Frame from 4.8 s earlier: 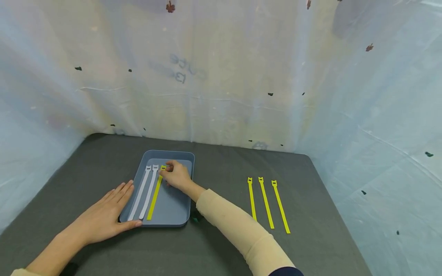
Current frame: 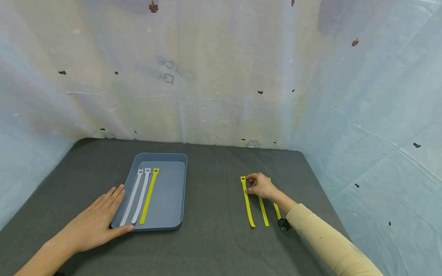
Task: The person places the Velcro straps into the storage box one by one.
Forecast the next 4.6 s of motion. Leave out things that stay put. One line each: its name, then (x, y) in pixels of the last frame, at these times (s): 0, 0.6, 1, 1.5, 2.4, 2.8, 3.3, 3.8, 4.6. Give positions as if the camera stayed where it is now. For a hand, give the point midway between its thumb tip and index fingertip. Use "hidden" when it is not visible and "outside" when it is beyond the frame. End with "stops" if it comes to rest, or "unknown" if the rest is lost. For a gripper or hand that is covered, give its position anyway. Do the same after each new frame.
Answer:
yellow Velcro strap: (247, 202) (248, 202) (248, 203) (247, 201) (232, 194) (224, 191) (207, 186) (192, 187) (171, 190)
right hand: (243, 185) (243, 188) (243, 189) (243, 184) (229, 175) (221, 171) (209, 166) (193, 166) (173, 169)

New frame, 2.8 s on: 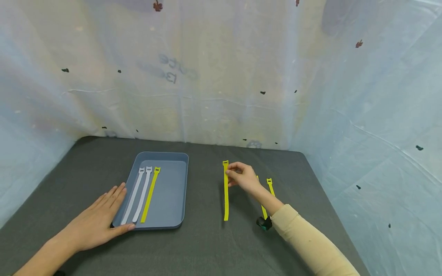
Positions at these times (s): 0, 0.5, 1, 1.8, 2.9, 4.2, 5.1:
yellow Velcro strap: (227, 191) (211, 186) (195, 186) (174, 189) (157, 195) stops
right hand: (223, 171) (211, 166) (195, 165) (175, 168) (157, 174) stops

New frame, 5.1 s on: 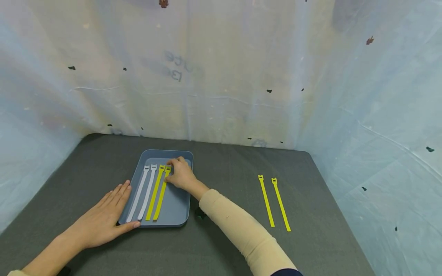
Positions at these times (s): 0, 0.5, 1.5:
right hand: (161, 172) (160, 169) (181, 166)

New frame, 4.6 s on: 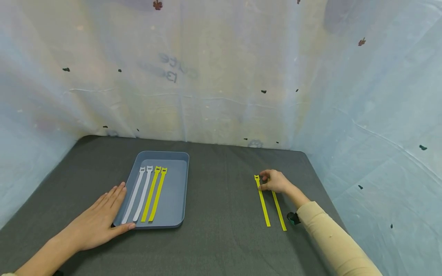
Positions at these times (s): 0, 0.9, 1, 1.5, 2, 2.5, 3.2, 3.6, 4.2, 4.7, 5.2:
yellow Velcro strap: (263, 201) (263, 201) (263, 200) (262, 201) (263, 201) (263, 199) (254, 195) (247, 194) (231, 193) (217, 194) (203, 193)
right hand: (257, 182) (256, 183) (256, 184) (256, 184) (256, 185) (254, 182) (247, 176) (239, 174) (225, 173) (212, 174) (198, 173)

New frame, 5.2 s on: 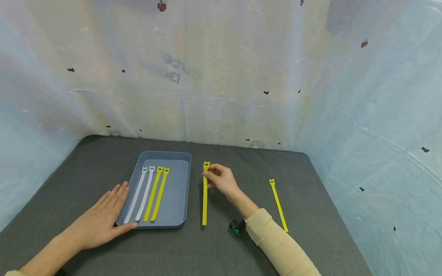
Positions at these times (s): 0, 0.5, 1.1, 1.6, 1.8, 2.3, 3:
yellow Velcro strap: (205, 193) (192, 192) (179, 190) (172, 193) (171, 194) stops
right hand: (200, 173) (189, 170) (178, 168) (171, 174) (169, 175) stops

